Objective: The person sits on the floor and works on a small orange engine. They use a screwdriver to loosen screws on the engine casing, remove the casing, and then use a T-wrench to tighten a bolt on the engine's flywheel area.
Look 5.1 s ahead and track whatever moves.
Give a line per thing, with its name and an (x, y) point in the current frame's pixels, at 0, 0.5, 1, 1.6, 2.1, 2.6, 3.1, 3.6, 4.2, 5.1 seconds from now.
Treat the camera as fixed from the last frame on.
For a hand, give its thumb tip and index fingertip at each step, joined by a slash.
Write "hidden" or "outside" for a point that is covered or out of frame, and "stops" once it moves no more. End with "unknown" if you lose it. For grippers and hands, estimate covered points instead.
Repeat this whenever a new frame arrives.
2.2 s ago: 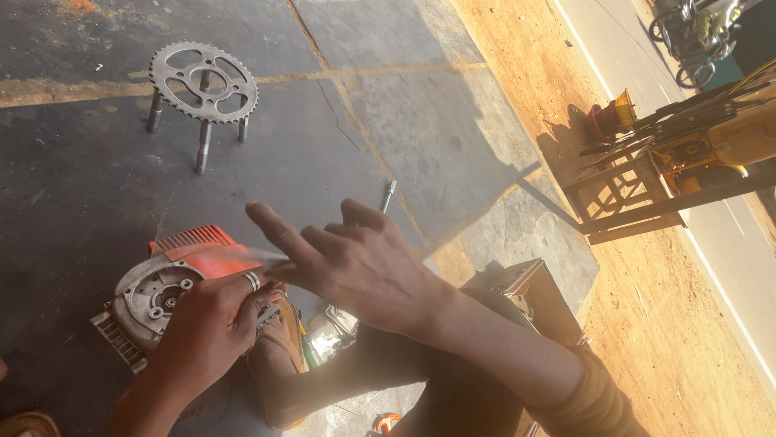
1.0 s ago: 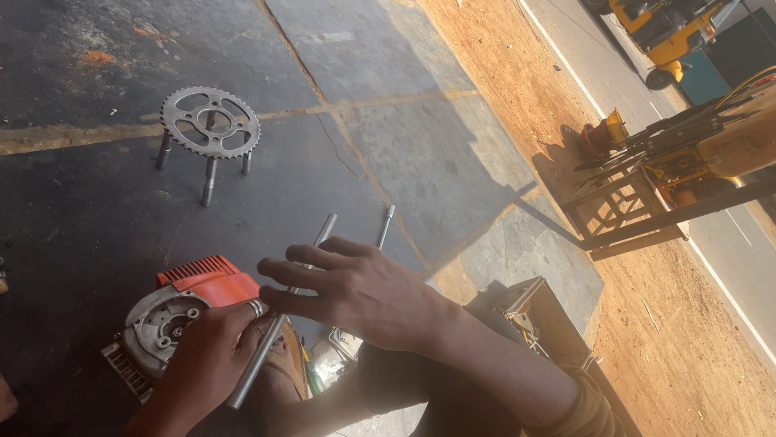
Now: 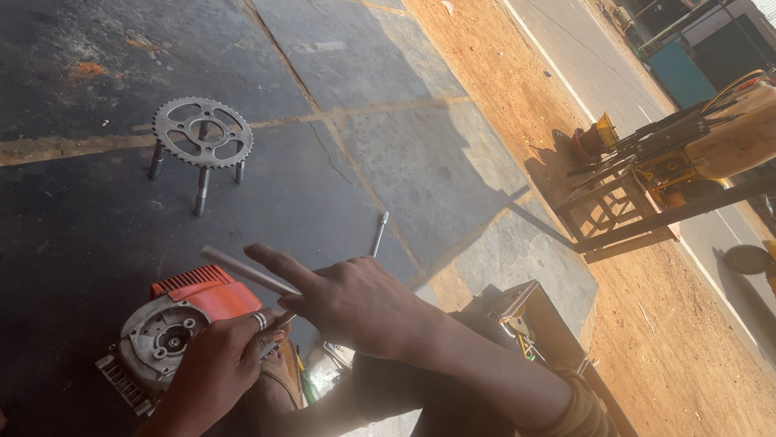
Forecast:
silver T-handle wrench: (286, 291) (279, 287) (308, 301) (306, 310) (299, 296) (290, 289) (317, 278) (279, 291) (300, 311) (291, 301)
small orange engine: (184, 330) (185, 330) (193, 340) (183, 350) (214, 328) (213, 336) (211, 333) stops
left hand: (264, 336)/(282, 310) (262, 333)/(278, 307) (279, 334)/(291, 316) (281, 340)/(292, 324) (251, 341)/(219, 300) (250, 342)/(219, 304) (248, 341)/(215, 304) (249, 342)/(213, 303) (243, 340)/(209, 301) (242, 337)/(207, 300)
right hand: (298, 317)/(262, 262) (292, 305)/(319, 297) (315, 324)/(284, 296) (321, 320)/(270, 304) (290, 281)/(334, 291) (257, 247)/(297, 281) (293, 248)/(310, 257) (268, 300)/(276, 288) (268, 292)/(265, 293) (271, 302)/(282, 323)

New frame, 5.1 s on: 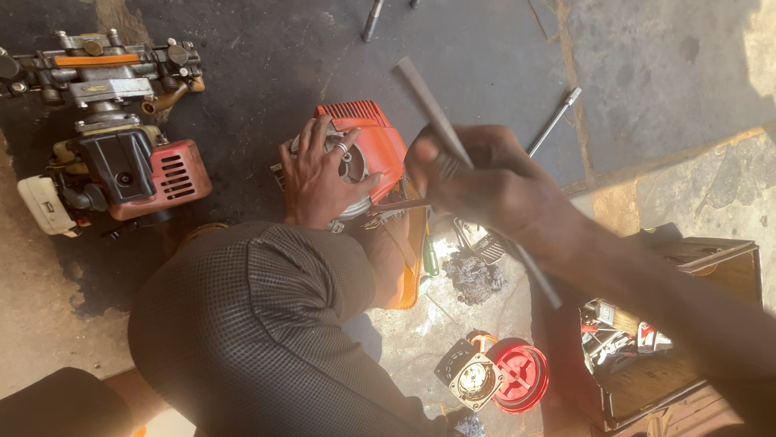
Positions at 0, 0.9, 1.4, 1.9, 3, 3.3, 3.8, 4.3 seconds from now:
silver T-handle wrench: (458, 164) (455, 179) (464, 182) (452, 179) (494, 191) (507, 180) (479, 147) (428, 167)
left hand: (375, 180)/(354, 129) (373, 177)/(349, 126) (373, 180)/(348, 126) (374, 180)/(343, 121) (372, 186)/(324, 117) (373, 180)/(315, 118) stops
right hand: (436, 155)/(437, 185) (452, 178)/(479, 138) (444, 239)/(459, 172) (454, 159)/(479, 192) (459, 162)/(473, 155) (480, 170)/(485, 141) (491, 184)/(452, 116) (417, 214)/(399, 163)

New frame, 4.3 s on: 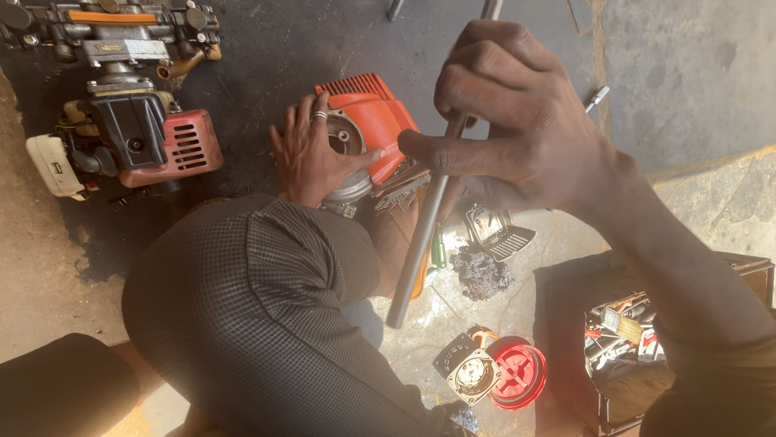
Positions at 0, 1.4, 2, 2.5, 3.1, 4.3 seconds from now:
silver T-handle wrench: (446, 152) (458, 284) (430, 247) (550, 264) (536, 237) (493, 299)
left hand: (382, 166)/(321, 98) (388, 162)/(324, 97) (389, 161)/(325, 97) (388, 159)/(323, 95) (386, 159)/(325, 93) (367, 155)/(341, 109)
right hand: (431, 205)/(413, 146) (469, 214)/(479, 201) (473, 183)/(502, 172) (548, 201)/(580, 205) (546, 204)/(573, 195) (448, 335)/(446, 317)

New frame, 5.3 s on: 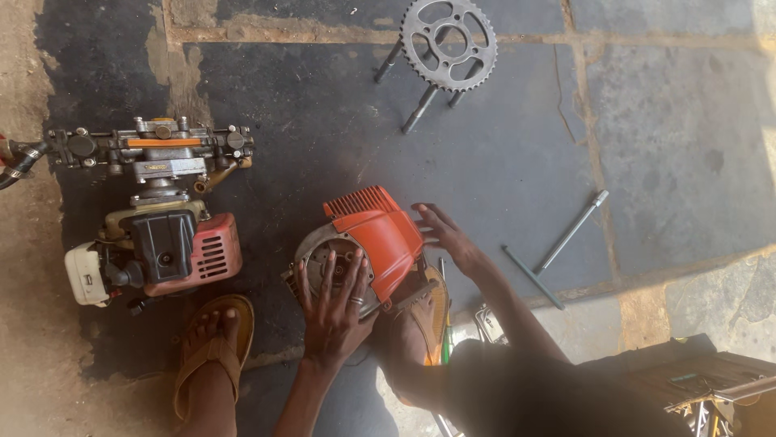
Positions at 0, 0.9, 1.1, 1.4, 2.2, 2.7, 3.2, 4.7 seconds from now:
small orange engine: (358, 249) (385, 225) (381, 226) (371, 225) (340, 199) (331, 189) (349, 210) (354, 224)
left hand: (374, 294)/(364, 258) (369, 263)/(337, 224) (360, 261)/(337, 225) (343, 253)/(316, 218) (300, 206)/(283, 178) (284, 194)/(267, 167) (306, 226)/(299, 217) (394, 316)/(384, 274)
right hand: (426, 211)/(417, 211) (398, 175)/(403, 170) (386, 177)/(398, 169) (369, 175)/(384, 165) (348, 136)/(350, 140) (344, 158)/(348, 152) (323, 183)/(328, 166) outside

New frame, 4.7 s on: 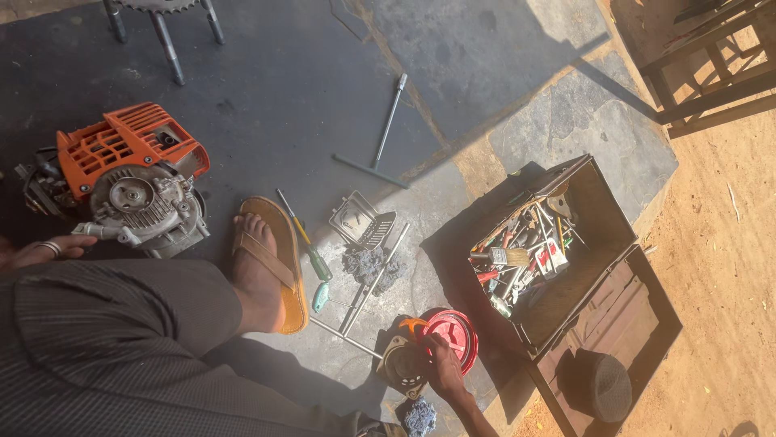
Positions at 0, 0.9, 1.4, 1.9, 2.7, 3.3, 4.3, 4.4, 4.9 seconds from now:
small orange engine: (121, 180) (79, 128) stops
grey recoil starter cover with orange pull handle: (406, 362) outside hidden outside (12, 145) (10, 148) outside stops
left hand: (211, 255)/(183, 219) (105, 263)/(217, 186) outside outside (120, 202)/(54, 162) (124, 202)/(66, 164) (91, 199)/(21, 168) (91, 218)/(6, 182) (37, 214)/outside
right hand: (418, 359)/(419, 340) (388, 302)/(397, 207) (83, 206)/(72, 121) (54, 193)/outside (143, 174)/(80, 136) (138, 174)/(72, 138) (88, 76)/(85, 65) (138, 44)/(136, 43) (246, 211)/(249, 220)

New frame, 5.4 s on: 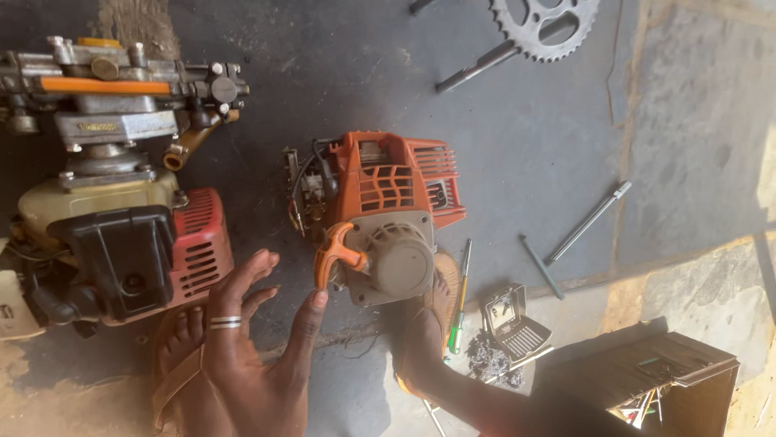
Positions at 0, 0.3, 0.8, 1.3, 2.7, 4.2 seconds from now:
left hand: (322, 297)/(270, 256) (319, 293)/(271, 253) (280, 291)/(242, 258) (362, 323)/(313, 243) (359, 318)/(319, 243) (354, 317)/(308, 224)
right hand: (412, 291)/(399, 281) (401, 296)/(390, 279) (406, 292)/(395, 273) (434, 286)/(418, 244) (417, 299)/(409, 209) (497, 300)/(502, 288)

